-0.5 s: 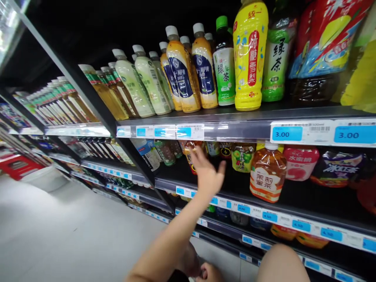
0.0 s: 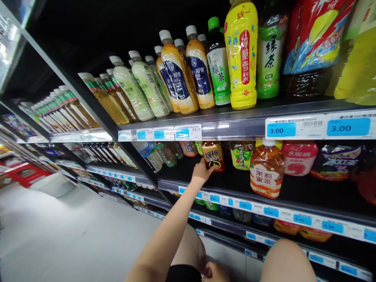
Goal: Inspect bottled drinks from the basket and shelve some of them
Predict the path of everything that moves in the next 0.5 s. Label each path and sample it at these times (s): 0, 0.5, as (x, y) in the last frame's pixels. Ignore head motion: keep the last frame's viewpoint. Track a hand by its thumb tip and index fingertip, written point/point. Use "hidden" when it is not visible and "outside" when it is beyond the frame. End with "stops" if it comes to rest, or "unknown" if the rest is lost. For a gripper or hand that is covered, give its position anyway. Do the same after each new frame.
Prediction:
amber energy drink bottle with white cap and lightning logo: (213, 154) (222, 151)
left hand: (216, 166)/(208, 163) (225, 163)/(217, 159)

